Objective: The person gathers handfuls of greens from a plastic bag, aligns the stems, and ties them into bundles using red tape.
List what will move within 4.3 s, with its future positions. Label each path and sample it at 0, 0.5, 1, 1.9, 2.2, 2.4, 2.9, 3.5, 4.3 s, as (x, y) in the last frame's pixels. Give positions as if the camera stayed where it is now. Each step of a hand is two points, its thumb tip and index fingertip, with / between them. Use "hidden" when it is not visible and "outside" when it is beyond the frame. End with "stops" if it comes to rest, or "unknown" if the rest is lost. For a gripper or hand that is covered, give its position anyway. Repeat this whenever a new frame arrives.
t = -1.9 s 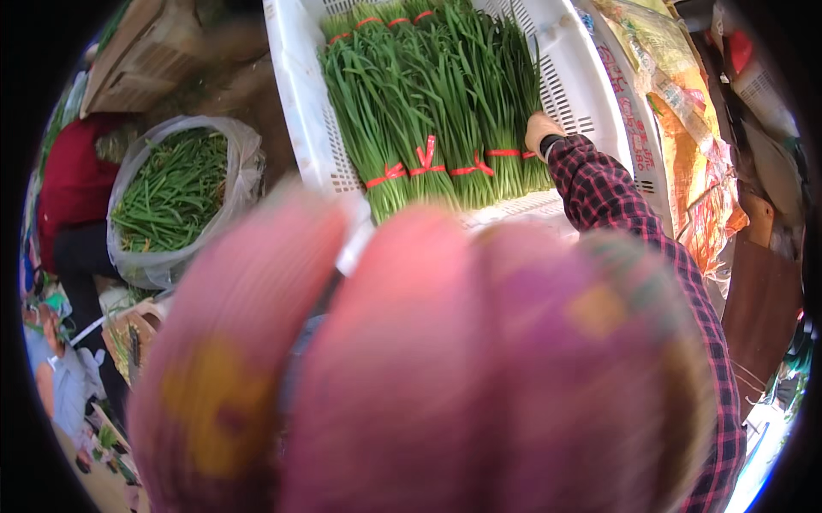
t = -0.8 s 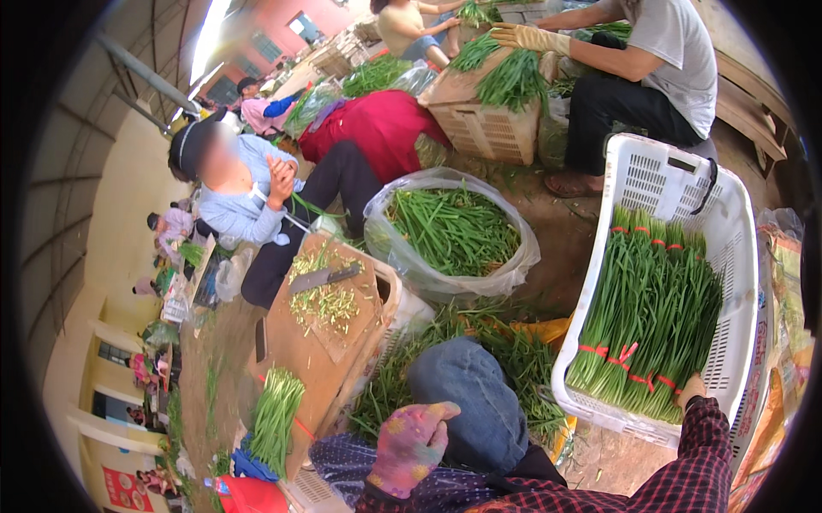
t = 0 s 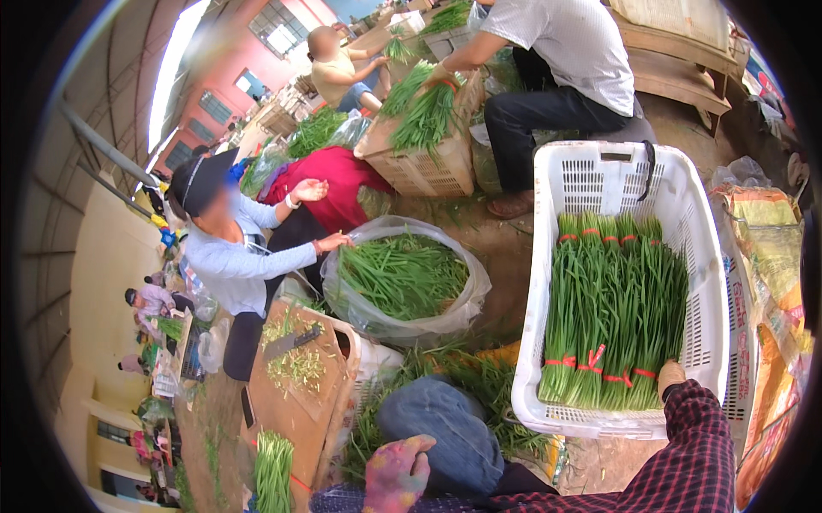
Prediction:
left hand: (426, 455)/(429, 439) (438, 453)/(443, 440) (417, 447)/(412, 427) (461, 393)/(464, 366) (453, 338)/(451, 309) (413, 325)/(409, 311) (387, 317)/(383, 312) (398, 311)/(397, 308) (401, 312)/(399, 307)
right hand: (664, 389)/(673, 368) (668, 383)/(677, 366) (556, 366)/(560, 360) (484, 402)/(492, 397) (467, 362)/(477, 352) (462, 315)/(470, 308) (420, 276)/(428, 263) (497, 315)/(503, 315) (502, 283)/(504, 281)

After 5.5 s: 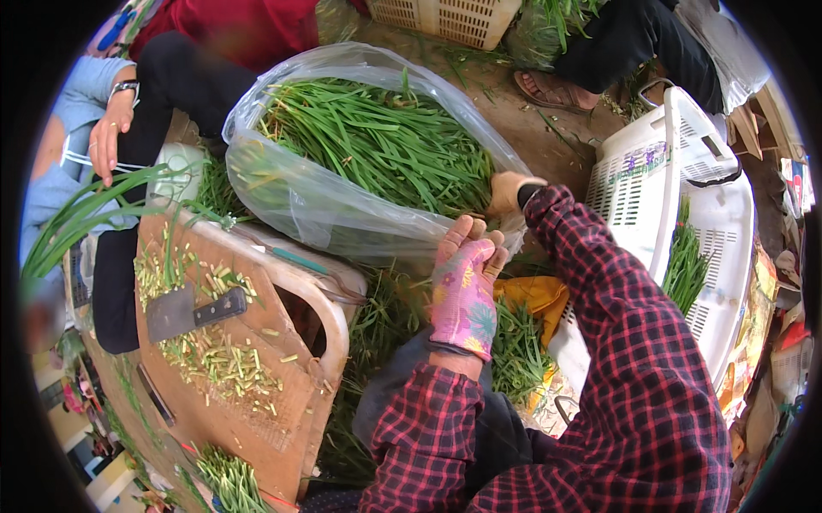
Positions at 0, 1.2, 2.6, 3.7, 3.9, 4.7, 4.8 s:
loose bunch of garlic chives: (405, 154) (387, 163) (389, 128) (475, 238) (588, 236) outside outside
left hand: (482, 245)/(467, 218) (463, 239)/(438, 203) (428, 197)/(338, 200) (510, 263)/(475, 211) (569, 305)/(515, 234) outside outside
right hand: (484, 208)/(497, 190) (404, 221)/(393, 213) (418, 183)/(397, 147) (449, 275)/(438, 215) (604, 242)/(612, 189) outside outside

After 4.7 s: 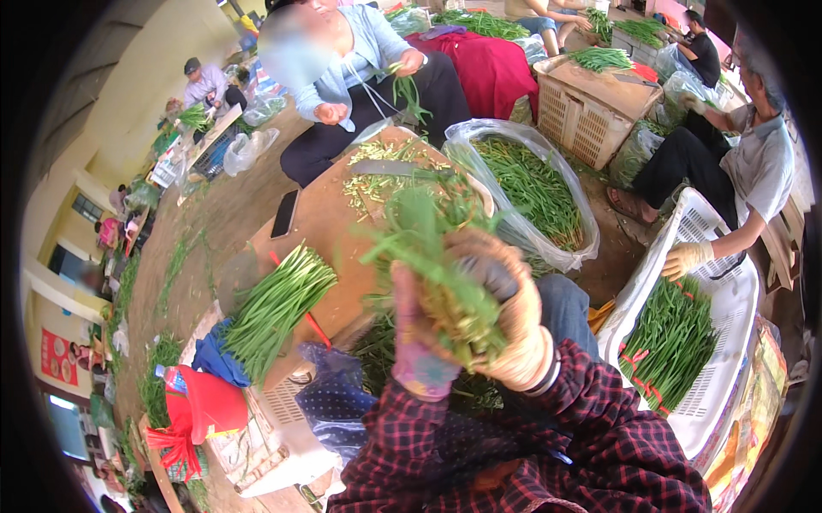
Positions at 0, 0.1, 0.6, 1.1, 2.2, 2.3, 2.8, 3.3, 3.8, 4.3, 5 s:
loose bunch of garlic chives: (437, 276) (404, 263) (396, 310) (431, 309) (318, 196) (318, 186) (301, 254) (324, 288) (328, 268) (348, 272) (378, 246)
left hand: (378, 283)/(439, 257) (366, 296)/(418, 276) (419, 364)/(449, 354) (456, 386)/(456, 354) (347, 223)/(343, 202) (347, 221)/(344, 201) (298, 248)/(297, 230) (246, 298)/(261, 279) (289, 281)/(298, 264) (371, 287)/(362, 270) (415, 267)/(373, 209)
right hand: (429, 319)/(445, 261) (413, 364)/(412, 314) (456, 422)/(424, 396) (464, 266)/(441, 275) (314, 238)/(316, 194) (311, 234)/(313, 194) (315, 258)/(295, 206) (469, 314)/(473, 274) (377, 231)/(375, 210) (384, 248)/(377, 238) (430, 178)/(425, 173)

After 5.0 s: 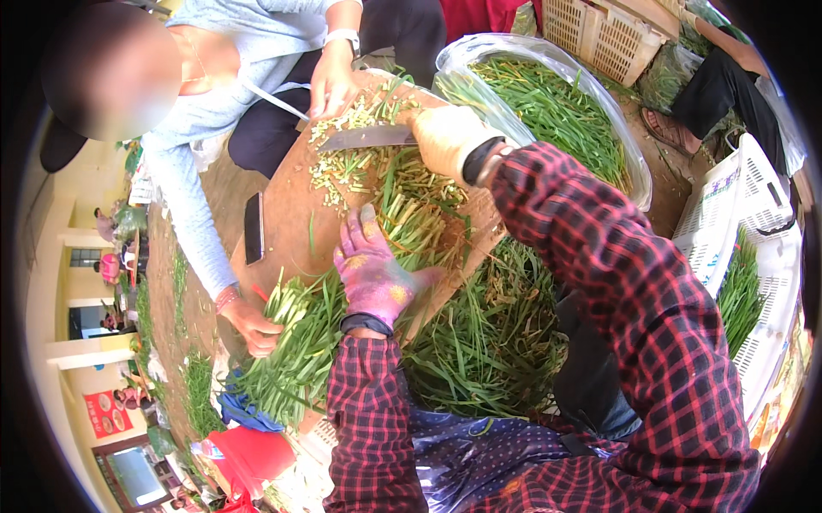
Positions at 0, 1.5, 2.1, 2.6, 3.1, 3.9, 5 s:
loose bunch of garlic chives: (379, 256) (375, 280) (390, 273) (362, 324) (354, 336) (367, 319) (413, 364)
black-handled cleaver: (392, 136) (417, 197) (413, 136) (409, 149) stops
left hand: (436, 272)/(360, 205) (428, 247)/(402, 222) (428, 295)/(358, 224) (425, 291)/(372, 250) (462, 368)/(459, 338) (383, 351)/(405, 312) (351, 387)/(365, 345)
right hand: (430, 140)/(421, 132) (463, 245)/(464, 226) (454, 164)/(453, 149) (434, 283)/(389, 227) (438, 267)/(406, 246) (454, 250)/(438, 237) (518, 363)/(510, 337)

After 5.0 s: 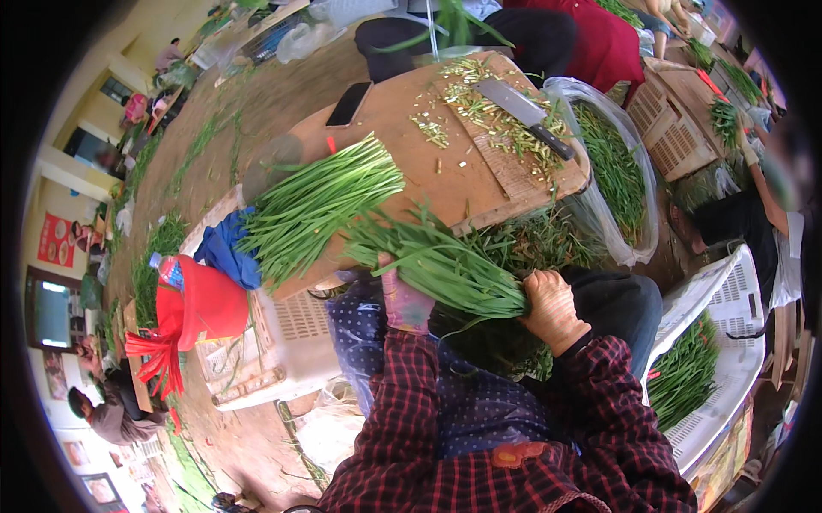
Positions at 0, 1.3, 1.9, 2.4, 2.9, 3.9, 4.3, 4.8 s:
loose bunch of garlic chives: (439, 267) (415, 231) (419, 241) (440, 247) (414, 241) (410, 291) (352, 282) (375, 309)
left hand: (377, 256)/(405, 231) (369, 149)/(404, 130) (326, 146)/(359, 174) (335, 126)/(359, 154) (311, 131)/(337, 152) (249, 208)/(270, 227) (223, 250)/(241, 262) (232, 278)/(245, 292)
right hand: (519, 315)/(525, 285) (474, 305)/(487, 263) (478, 318)/(471, 307) (519, 291)/(501, 287) (480, 311)/(472, 284) (549, 272)/(538, 284) (512, 333)/(534, 303) (470, 312)/(454, 307)

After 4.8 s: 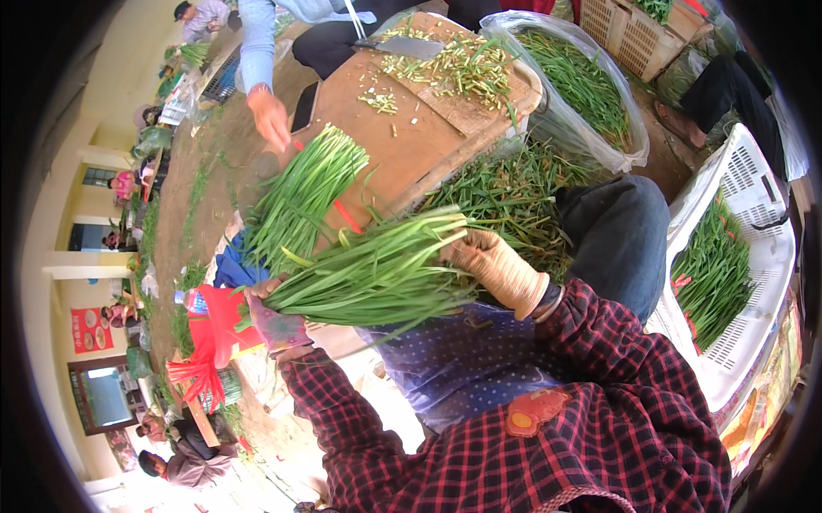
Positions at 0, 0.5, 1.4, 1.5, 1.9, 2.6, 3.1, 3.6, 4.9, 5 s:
loose bunch of garlic chives: (366, 273) (357, 284) (371, 306) (372, 308) (370, 321) (367, 338) (363, 336) (366, 358) (363, 386) (366, 384)
left hand: (244, 287)/(257, 295) (239, 307)/(254, 320) (238, 344)/(272, 358) (238, 346)/(271, 360) (231, 356)/(264, 377) (206, 375)/(254, 402) (190, 366)/(237, 393) (197, 391)/(242, 415) (209, 392)/(233, 417) (220, 383)/(237, 402)
right hand: (445, 250)/(431, 249) (525, 233)/(533, 218) (515, 243)/(523, 236) (500, 248)/(512, 230) (458, 266)/(467, 258) (469, 248)/(470, 237) (430, 291)/(421, 268) (508, 257)/(504, 243) (417, 335)/(406, 324) (432, 332)/(423, 321)

